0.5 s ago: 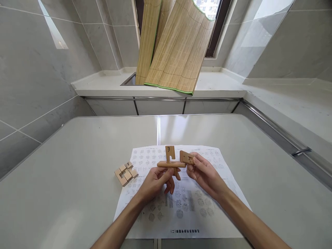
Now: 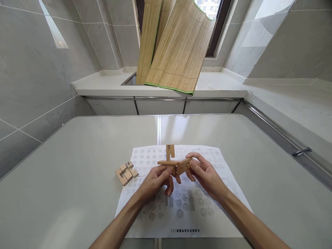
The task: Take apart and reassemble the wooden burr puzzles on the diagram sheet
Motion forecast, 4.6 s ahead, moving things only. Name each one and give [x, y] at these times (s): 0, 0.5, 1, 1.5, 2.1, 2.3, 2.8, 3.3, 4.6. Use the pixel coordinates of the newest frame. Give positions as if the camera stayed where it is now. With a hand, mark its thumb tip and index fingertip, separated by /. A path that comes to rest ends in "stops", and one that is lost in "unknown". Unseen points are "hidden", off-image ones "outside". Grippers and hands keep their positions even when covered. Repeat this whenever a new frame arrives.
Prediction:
brown wooden cross burr puzzle: [170, 161] [175, 166] [176, 172] [180, 167] [209, 144] stops
brown notched wooden puzzle piece: [183, 166] [177, 172] [173, 177] [175, 169] hidden hidden hidden hidden hidden
pale wooden burr puzzle pieces: [127, 174] [127, 174] [127, 174] [127, 174] [127, 174] [127, 174] [127, 174] [128, 175] [172, 177]
left hand: [174, 167]/[177, 182] [180, 178]/[183, 191] [183, 183]/[185, 192] [183, 179]/[185, 192] [186, 186]/[189, 186] [186, 188]/[189, 186] [188, 193]/[190, 190] [137, 180]/[128, 166] [180, 191]/[176, 165]
right hand: [190, 161]/[186, 159] [184, 165]/[179, 165] [180, 169]/[177, 170] [184, 163]/[181, 163] [215, 143]/[214, 144] [218, 144]/[218, 145] [219, 145]/[221, 143] [180, 178]/[177, 181] [181, 174]/[178, 175]

